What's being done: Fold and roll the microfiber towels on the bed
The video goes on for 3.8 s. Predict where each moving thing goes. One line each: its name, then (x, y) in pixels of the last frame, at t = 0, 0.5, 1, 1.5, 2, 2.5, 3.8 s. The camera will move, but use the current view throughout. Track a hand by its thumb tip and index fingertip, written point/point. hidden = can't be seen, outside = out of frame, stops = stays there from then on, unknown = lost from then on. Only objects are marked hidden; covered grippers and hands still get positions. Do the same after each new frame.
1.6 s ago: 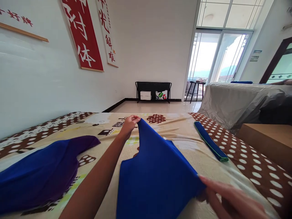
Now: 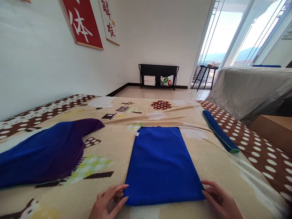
blue microfiber towel with a white tag: (162, 162) (161, 164) (161, 165) (161, 162) (162, 157) (162, 160) (164, 154)
right hand: (204, 194)/(200, 185) (207, 200)/(204, 187) (208, 176)/(205, 175) (177, 130)/(179, 130) (177, 126)/(179, 129) (176, 129)/(179, 131) (175, 127)/(175, 124)

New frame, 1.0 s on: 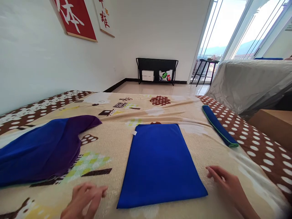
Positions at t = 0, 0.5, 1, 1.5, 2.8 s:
blue microfiber towel with a white tag: (160, 161) (160, 157) (160, 152) (160, 155) (162, 149)
left hand: (105, 181)/(112, 175) (140, 126)/(137, 125) (139, 122)/(137, 122) (138, 126)/(136, 126) (148, 124)/(150, 120)
right hand: (207, 170)/(204, 169) (176, 125)/(178, 125) (176, 122)/(178, 124) (175, 124)/(177, 126) (174, 122)/(173, 119)

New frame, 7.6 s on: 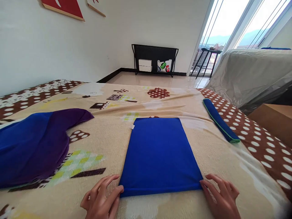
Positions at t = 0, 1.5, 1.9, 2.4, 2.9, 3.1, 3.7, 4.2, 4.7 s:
left hand: (115, 193)/(122, 190) (119, 191)/(122, 185) (117, 186)/(125, 184) (138, 178)/(134, 177) (164, 196)/(169, 180) (162, 198)/(167, 183) (118, 193)/(127, 184) (109, 198)/(121, 192) (143, 182)/(149, 175)
right hand: (206, 185)/(202, 181) (203, 182)/(199, 181) (202, 177)/(199, 175) (185, 177)/(190, 171) (179, 187)/(176, 179) (157, 210)/(157, 178) (202, 190)/(196, 175) (208, 186)/(202, 182) (186, 178)/(178, 172)

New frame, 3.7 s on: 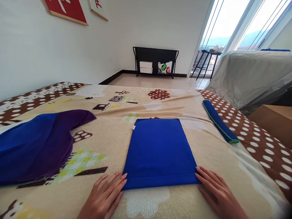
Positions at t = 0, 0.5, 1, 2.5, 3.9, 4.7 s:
blue microfiber towel with a white tag: (160, 153) (160, 157) (160, 151) (159, 151) (159, 146) (160, 145)
left hand: (119, 191)/(129, 181) (111, 194)/(122, 189) (143, 180)/(149, 173) (130, 178)/(135, 163) (124, 166)/(131, 161) (158, 171)/(164, 158)
right hand: (201, 189)/(195, 175) (207, 185)/(200, 181) (185, 177)/(178, 171) (184, 174)/(185, 160) (195, 163)/(189, 159) (168, 169)/(161, 158)

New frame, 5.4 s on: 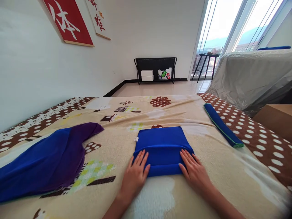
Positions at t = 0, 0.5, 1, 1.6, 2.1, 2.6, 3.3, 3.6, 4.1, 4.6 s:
blue microfiber towel with a white tag: (163, 150) (164, 151) (163, 153) (164, 156) (165, 161) (164, 159) stops
left hand: (150, 165)/(151, 152) (159, 162)/(160, 150) (135, 175)/(141, 168) (129, 182)/(136, 177) (155, 185)/(162, 174) (161, 185)/(165, 168) (150, 177)/(150, 160) (160, 178)/(163, 161) (156, 174)/(159, 158) (155, 173)/(157, 157)
right hand: (179, 165)/(178, 152) (171, 162)/(169, 151) (197, 170)/(192, 165) (202, 173)/(197, 173) (185, 181)/(175, 173) (172, 179)/(167, 167) (184, 171)/(183, 156) (172, 174)/(168, 162) (175, 173)/(173, 161) (174, 169)/(172, 154)

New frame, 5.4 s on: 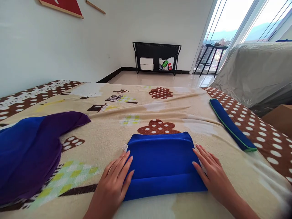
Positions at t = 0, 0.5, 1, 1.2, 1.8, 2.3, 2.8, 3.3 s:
blue microfiber towel with a white tag: (163, 165) (162, 162) (161, 176) (162, 172) stops
left hand: (130, 175)/(134, 160) (124, 185)/(136, 178) (123, 194)/(131, 191) (149, 197)/(158, 180) (153, 178)/(155, 160) (154, 167)/(155, 150) (143, 163)/(150, 150) (138, 150)/(138, 147)
right hand: (196, 167)/(194, 152) (200, 180)/(191, 175) (202, 187)/(194, 187) (181, 194)/(169, 181) (171, 177)/(168, 160) (170, 165)/(165, 150) (179, 161)/(173, 150) (190, 144)/(189, 142)

